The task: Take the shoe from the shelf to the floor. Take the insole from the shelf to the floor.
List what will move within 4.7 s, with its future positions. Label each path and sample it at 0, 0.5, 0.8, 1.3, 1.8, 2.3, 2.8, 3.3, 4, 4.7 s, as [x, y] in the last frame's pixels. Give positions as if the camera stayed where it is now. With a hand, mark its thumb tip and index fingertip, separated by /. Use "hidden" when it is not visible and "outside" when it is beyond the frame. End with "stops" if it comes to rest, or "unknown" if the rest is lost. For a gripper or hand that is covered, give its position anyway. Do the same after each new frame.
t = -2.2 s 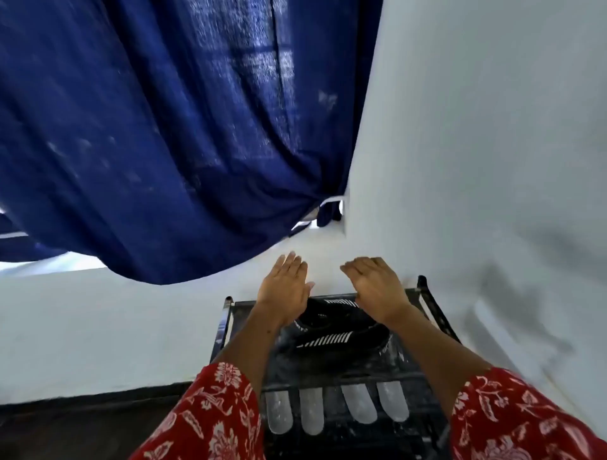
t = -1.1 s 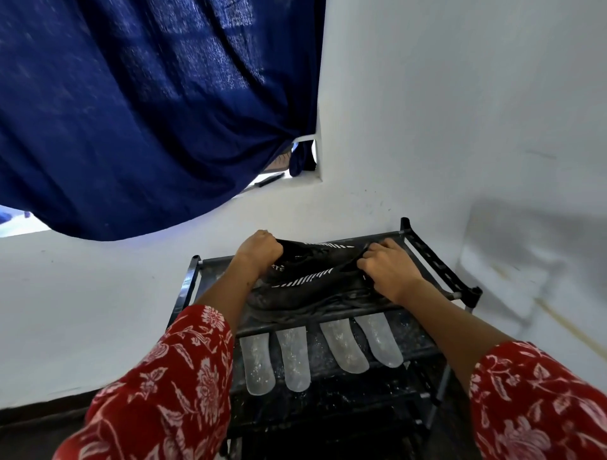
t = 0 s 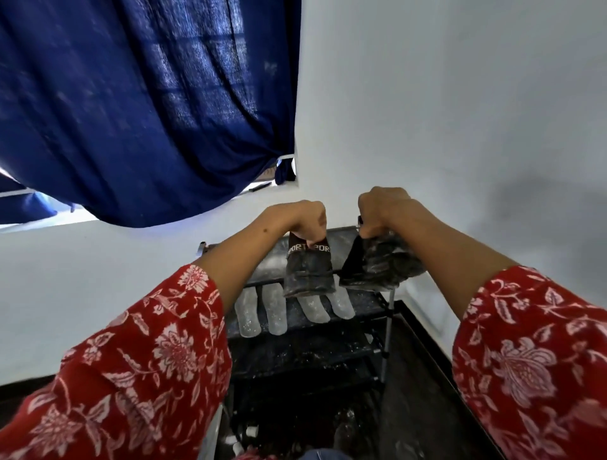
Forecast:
black sneaker with white stripes: [309, 266] [374, 383] [383, 398] [391, 421] [403, 447] [405, 451] [402, 440] [387, 441] stops
black sneaker with white stripes: [381, 261] [424, 368] [430, 399] [429, 420] [441, 439] [441, 445] [434, 426] hidden hidden hidden
left hand: [312, 241]/[316, 240] [378, 347]/[381, 343] [390, 383]/[393, 380] [413, 432]/[415, 438] outside outside outside/[422, 457] [305, 355]/[312, 356] [241, 314]/[231, 322] [241, 325]/[237, 322]
right hand: [367, 232]/[372, 223] [405, 349]/[404, 341] [419, 375]/[413, 370] [439, 436]/[434, 438] outside outside [426, 443]/[425, 447] [335, 336]/[329, 335] [287, 314]/[292, 312] [285, 317]/[286, 314]

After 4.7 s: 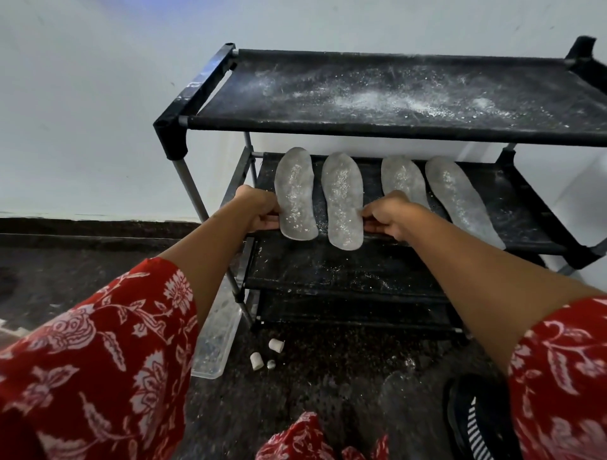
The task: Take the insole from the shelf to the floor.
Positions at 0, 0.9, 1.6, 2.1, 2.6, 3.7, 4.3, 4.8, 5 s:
powdery grey insole: [295, 194] [294, 278] [290, 401] [286, 418] [283, 419] [290, 399] stops
powdery grey insole: [343, 201] [368, 274] [345, 411] [327, 432] [323, 423] [325, 408] stops
powdery grey insole: [405, 187] [405, 187] [405, 187] [405, 187] [405, 187] [405, 187] [405, 187] [416, 201] [414, 200]
left hand: [281, 214]/[276, 206] [259, 308]/[271, 303] [268, 433]/[270, 419] [268, 444]/[272, 432] [265, 441]/[270, 429] [329, 343]/[330, 335] [392, 212]/[393, 211] [419, 217]/[397, 212] [411, 219]/[393, 208]
right hand: [358, 216]/[360, 213] [388, 305]/[388, 289] [358, 438]/[355, 436] [343, 454]/[337, 451] [338, 449]/[336, 445] [401, 339]/[407, 349] [498, 215]/[499, 217] [484, 228]/[487, 226] [484, 224]/[484, 222]

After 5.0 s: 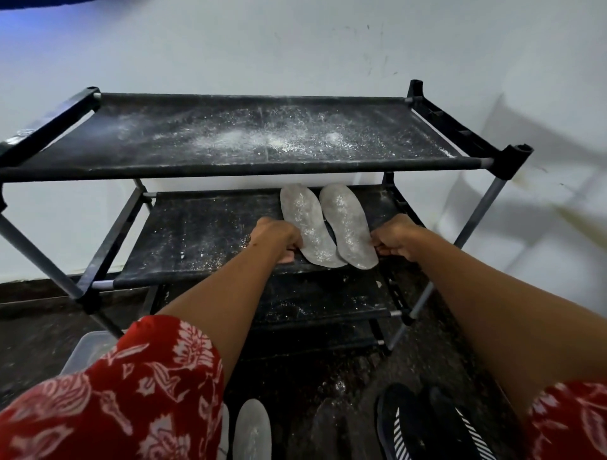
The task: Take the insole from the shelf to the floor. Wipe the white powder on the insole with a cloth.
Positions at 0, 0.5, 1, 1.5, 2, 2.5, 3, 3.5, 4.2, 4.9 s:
powdery grey insole: [308, 227] [305, 225] [291, 285] [260, 438] outside outside stops
powdery grey insole: [348, 226] [349, 221] [348, 252] [327, 416] outside outside outside [334, 452] stops
small off-white cloth: [65, 426] [65, 426] [65, 426] [65, 426] [65, 426] [65, 426] [65, 426] [65, 426] [65, 426] [52, 431]
left hand: [305, 246]/[290, 237] [294, 246]/[288, 238] [271, 320]/[269, 312] outside outside outside outside [174, 421]/[171, 424] outside outside/[33, 416]
right hand: [369, 242]/[369, 241] [372, 242]/[373, 238] [371, 299]/[375, 291] outside outside outside outside [307, 453]/outside [49, 419]/[50, 428] [39, 439]/[53, 433]

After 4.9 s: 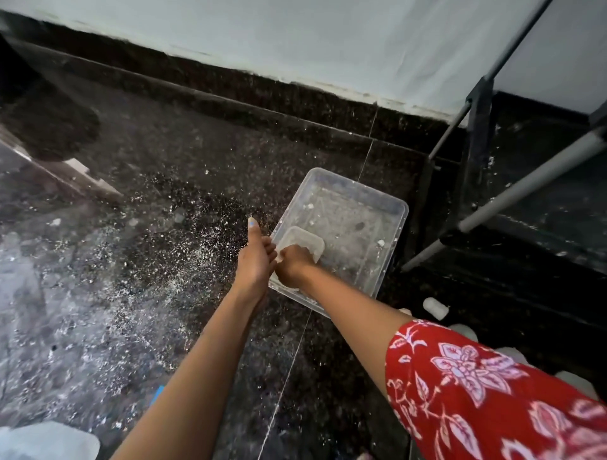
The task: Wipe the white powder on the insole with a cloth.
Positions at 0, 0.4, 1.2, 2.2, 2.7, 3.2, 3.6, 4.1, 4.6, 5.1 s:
powdery grey insole: [459, 337] [459, 337] [459, 337] [444, 424] outside hidden hidden hidden hidden hidden
small off-white cloth: [281, 258] [286, 244] [521, 290] [445, 425] [542, 454] hidden hidden hidden hidden hidden
left hand: [250, 220]/[275, 237] [254, 221]/[271, 245] [516, 267]/[532, 286] [418, 420]/[426, 421] [485, 456]/outside unknown
right hand: [278, 263]/[282, 261] [286, 252]/[280, 254] [533, 305]/[532, 288] [451, 424]/[452, 426] outside/[562, 455] unknown

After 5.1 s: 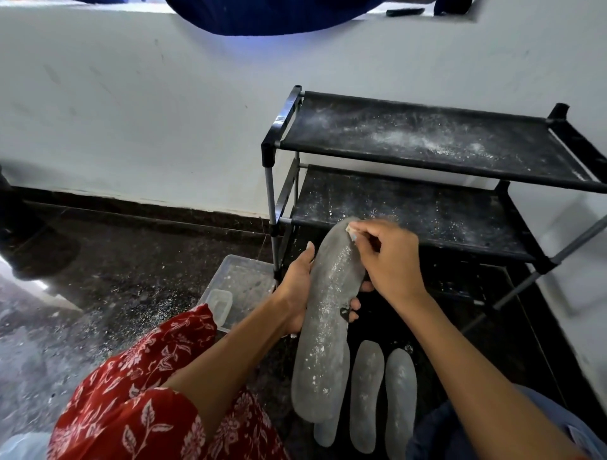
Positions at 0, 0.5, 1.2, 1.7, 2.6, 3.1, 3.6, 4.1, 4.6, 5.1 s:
powdery grey insole: [327, 318] [324, 329] [322, 331] [320, 330] [320, 328] [317, 318] stops
small off-white cloth: [352, 230] [330, 232] [335, 229] [335, 231] [355, 228] [357, 231] [339, 255] [341, 237] [329, 259] [326, 240]
left hand: [318, 243]/[369, 275] [322, 249]/[367, 282] [320, 251]/[367, 286] [320, 253]/[368, 287] [315, 254]/[365, 283] [307, 246]/[355, 270] [307, 243]/[354, 269] [304, 243]/[354, 269] [304, 243]/[349, 270] [303, 246]/[350, 271]
right hand: [356, 230]/[351, 221] [334, 237]/[328, 228] [340, 240]/[333, 230] [340, 237]/[334, 228] [361, 236]/[353, 226] [362, 238]/[353, 230] [344, 257]/[336, 254] [346, 244]/[338, 236] [332, 260]/[322, 254] [334, 247]/[327, 239]

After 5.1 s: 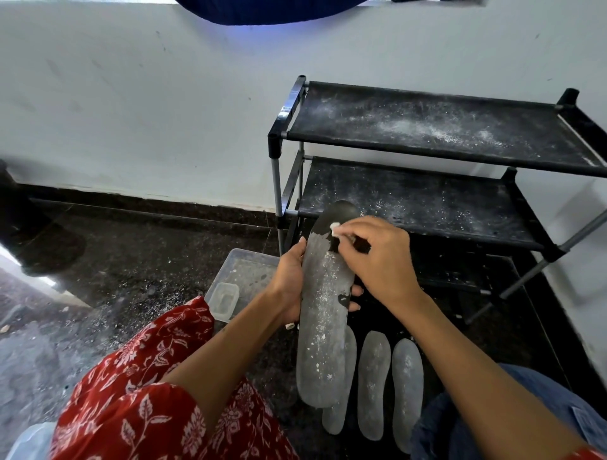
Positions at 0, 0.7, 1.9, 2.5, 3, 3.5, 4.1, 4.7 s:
powdery grey insole: [325, 304] [325, 309] [323, 305] [321, 304] [319, 301] [318, 298] [316, 288] [316, 280]
small off-white cloth: [336, 229] [316, 245] [303, 262] [320, 242] [302, 259] [295, 276] [296, 260] [292, 269]
left hand: [312, 235]/[360, 260] [318, 243]/[351, 262] [277, 218]/[351, 255] [290, 220]/[347, 250] [297, 232]/[337, 254] [295, 232]/[331, 251] [296, 235]/[328, 256] [299, 229]/[336, 249]
right hand: [344, 236]/[337, 228] [323, 250]/[315, 242] [313, 268]/[304, 262] [329, 255]/[319, 247] [314, 272]/[301, 267] [305, 283]/[292, 280] [308, 276]/[296, 269] [302, 280]/[291, 272]

